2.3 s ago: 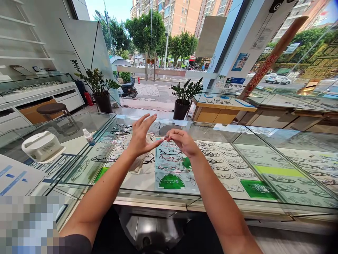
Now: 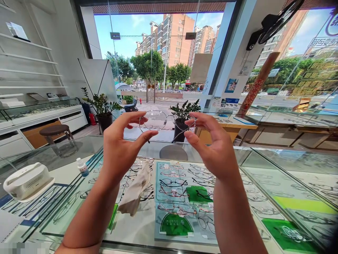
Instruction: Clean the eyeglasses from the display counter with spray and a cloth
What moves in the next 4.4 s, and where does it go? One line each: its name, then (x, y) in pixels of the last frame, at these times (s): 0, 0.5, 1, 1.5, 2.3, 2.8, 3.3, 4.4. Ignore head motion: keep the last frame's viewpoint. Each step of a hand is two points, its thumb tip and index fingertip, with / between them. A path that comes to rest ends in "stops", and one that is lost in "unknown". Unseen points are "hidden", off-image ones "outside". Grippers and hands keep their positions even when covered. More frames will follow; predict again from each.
left hand: (158, 132)/(147, 114) (161, 133)/(148, 116) (164, 134)/(151, 118) (165, 135)/(152, 118) (158, 127)/(148, 111) (162, 126)/(147, 114) (165, 128)/(148, 116) (161, 126)/(148, 114)

